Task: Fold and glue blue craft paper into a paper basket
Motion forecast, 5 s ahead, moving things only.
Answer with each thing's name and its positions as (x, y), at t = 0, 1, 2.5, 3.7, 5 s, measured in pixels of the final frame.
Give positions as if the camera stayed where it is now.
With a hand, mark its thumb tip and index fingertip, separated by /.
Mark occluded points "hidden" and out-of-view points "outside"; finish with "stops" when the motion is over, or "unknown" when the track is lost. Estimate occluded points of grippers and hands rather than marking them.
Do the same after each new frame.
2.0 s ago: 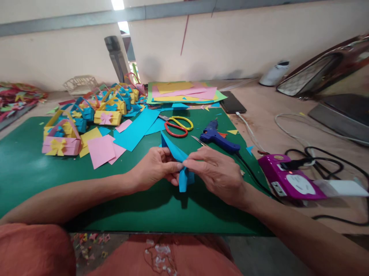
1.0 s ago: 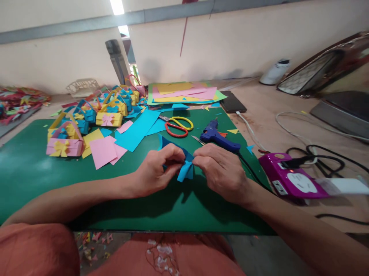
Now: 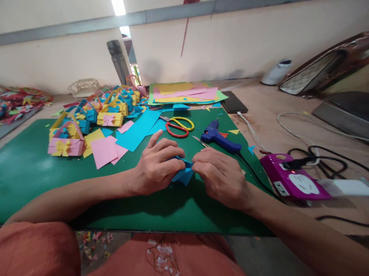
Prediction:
left hand: (182, 163)/(182, 167) (179, 167)/(184, 173) (180, 167)/(183, 172) (180, 167)/(183, 171) (183, 159)/(186, 160)
right hand: (200, 169)/(193, 173) (195, 169)/(187, 173) (193, 170)/(187, 173) (192, 170)/(187, 173) (193, 162)/(190, 159)

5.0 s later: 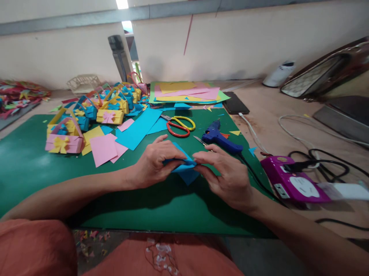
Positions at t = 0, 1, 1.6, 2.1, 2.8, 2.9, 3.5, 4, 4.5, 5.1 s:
folded blue craft paper: (184, 165) (185, 167) (182, 170) (184, 169) (187, 162) (187, 161) (186, 167) (187, 171) stops
left hand: (185, 159)/(187, 160) (186, 162)/(187, 166) (184, 171)/(183, 176) (183, 165)/(183, 170) (182, 160)/(185, 158) (182, 157)/(183, 153) (187, 165)/(189, 162) (188, 167)/(191, 169) (187, 168)/(193, 172) (189, 173)/(190, 175)
right hand: (195, 163)/(192, 160) (195, 165)/(191, 159) (191, 170)/(186, 162) (189, 169)/(188, 171) (198, 161)/(197, 167) (199, 160)/(197, 165) (197, 164)/(195, 167) (192, 171)/(193, 172) stops

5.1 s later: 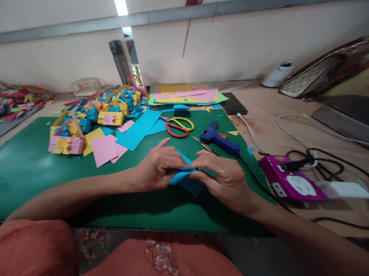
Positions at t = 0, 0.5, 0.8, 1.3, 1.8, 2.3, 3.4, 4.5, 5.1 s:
left hand: (186, 172)/(188, 174) (187, 173)/(189, 174) (186, 173)/(188, 175) (184, 171)/(186, 174) (183, 170)/(185, 174) (185, 176)/(184, 179) (184, 175)/(183, 180) (182, 167)/(186, 170) (181, 167)/(188, 171)
right hand: (189, 171)/(188, 171) (188, 171)/(190, 174) (189, 172)/(191, 175) (189, 171)/(190, 175) (187, 172)/(188, 175) (186, 176)/(189, 178) (186, 177)/(188, 179) (191, 167)/(190, 168) (193, 166)/(192, 170)

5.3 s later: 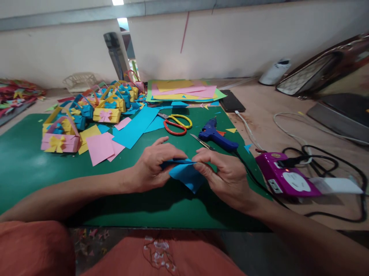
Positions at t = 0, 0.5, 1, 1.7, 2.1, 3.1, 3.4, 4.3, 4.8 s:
left hand: (181, 164)/(186, 163) (177, 160)/(185, 159) (181, 162)/(186, 166) (182, 165)/(183, 168) (179, 167)/(183, 170) (182, 169)/(185, 170) (181, 168)/(184, 170) (179, 170)/(182, 171) (179, 171)/(182, 171)
right hand: (193, 161)/(193, 166) (191, 165)/(189, 166) (191, 166)/(187, 167) (189, 169)/(188, 172) (188, 172)/(187, 173) (188, 173)/(187, 175) (188, 172)/(187, 175) (185, 174)/(188, 177) (184, 174)/(190, 179)

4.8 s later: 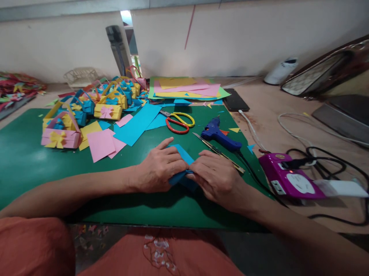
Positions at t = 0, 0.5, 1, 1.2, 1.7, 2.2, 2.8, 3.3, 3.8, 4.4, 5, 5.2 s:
folded blue craft paper: (183, 169) (184, 169) (184, 169) (185, 168) (185, 168) (187, 170) (188, 171) (189, 170) (191, 171) (190, 168) stops
left hand: (181, 170)/(184, 170) (181, 172)/(184, 171) (183, 169)/(185, 170) (184, 163)/(186, 166) (183, 161)/(186, 165) (185, 162)/(186, 165) (176, 162)/(190, 165) (172, 161)/(191, 164) (173, 157)/(194, 156) (190, 166)/(190, 162) (189, 166)/(185, 166) (189, 165)/(185, 166)
right hand: (187, 173)/(193, 178) (187, 173)/(193, 179) (188, 172)/(191, 177) (191, 165)/(190, 169) (192, 164)/(190, 166) (192, 165)/(189, 166) (192, 165)/(191, 167) (193, 166)/(194, 168) stops

